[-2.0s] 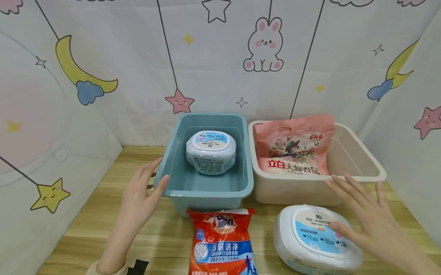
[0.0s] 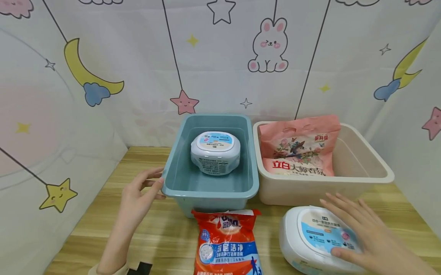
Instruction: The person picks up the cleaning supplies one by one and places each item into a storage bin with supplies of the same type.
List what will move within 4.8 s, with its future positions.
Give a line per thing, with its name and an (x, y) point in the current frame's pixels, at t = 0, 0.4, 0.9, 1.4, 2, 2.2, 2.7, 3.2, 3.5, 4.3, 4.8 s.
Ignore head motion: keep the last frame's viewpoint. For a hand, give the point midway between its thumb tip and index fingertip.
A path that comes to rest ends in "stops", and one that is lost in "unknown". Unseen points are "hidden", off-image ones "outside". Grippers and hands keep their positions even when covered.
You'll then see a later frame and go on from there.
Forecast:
right hand: (318, 224) (317, 225) (316, 229) (315, 233) (315, 234) (314, 237) (310, 239) stops

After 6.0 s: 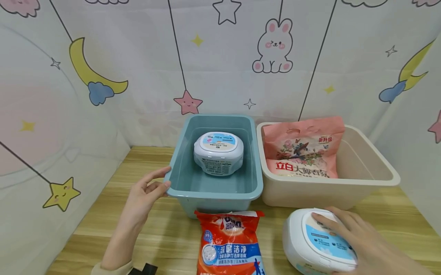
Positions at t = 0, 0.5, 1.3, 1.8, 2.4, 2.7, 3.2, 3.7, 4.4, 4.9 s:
white laundry pod tub with blue label: (327, 244) (327, 244) (327, 242) (325, 241) (326, 238) (327, 235) (330, 230) (335, 225) (334, 215) (332, 210)
right hand: (314, 241) (312, 242) (314, 239) (313, 240) (314, 236) (314, 234) (319, 231) (326, 225) (324, 216) (321, 212)

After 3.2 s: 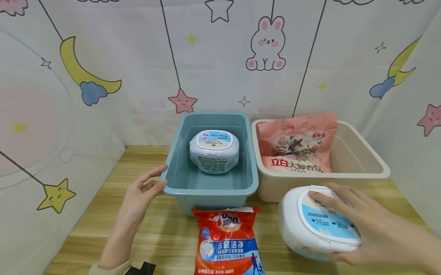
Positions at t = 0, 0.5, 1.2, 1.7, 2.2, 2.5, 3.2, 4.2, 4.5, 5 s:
white laundry pod tub with blue label: (324, 223) (328, 217) (327, 208) (325, 203) (322, 200) (321, 198) (316, 193) (307, 188) (304, 184) (300, 182)
right hand: (314, 224) (320, 218) (318, 209) (315, 205) (313, 202) (312, 200) (306, 195) (299, 191) (296, 188) (291, 184)

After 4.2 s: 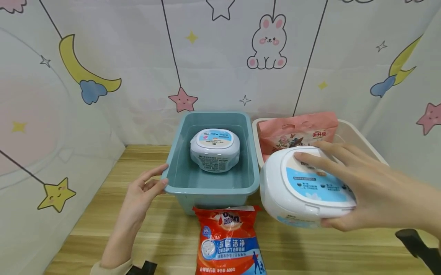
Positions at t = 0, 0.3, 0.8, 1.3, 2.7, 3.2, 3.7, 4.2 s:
white laundry pod tub with blue label: (309, 187) (307, 183) (302, 180) (299, 176) (279, 156) (265, 153) (250, 150) (244, 145)
right hand: (301, 189) (298, 187) (293, 183) (292, 179) (268, 155) (255, 151) (240, 148) (233, 143)

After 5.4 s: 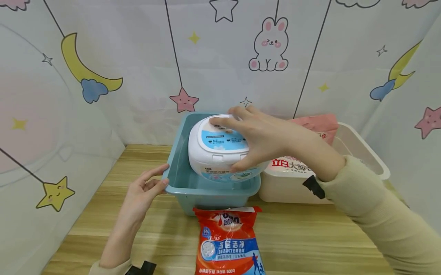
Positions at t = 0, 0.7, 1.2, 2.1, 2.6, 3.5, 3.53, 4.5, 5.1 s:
white laundry pod tub with blue label: (229, 148) (225, 151) (220, 155) (216, 159) (213, 163) (216, 166) (216, 166) (215, 169) (211, 172)
right hand: (217, 146) (212, 149) (207, 152) (204, 155) (200, 159) (201, 163) (201, 163) (199, 168) (196, 171)

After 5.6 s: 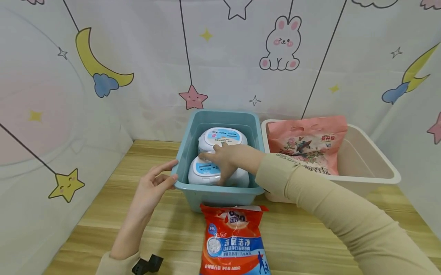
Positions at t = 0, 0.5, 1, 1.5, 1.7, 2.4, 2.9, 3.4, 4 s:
right hand: (204, 170) (205, 170) (205, 171) (206, 171) (207, 172) (208, 172) (213, 172) (216, 168) (219, 164)

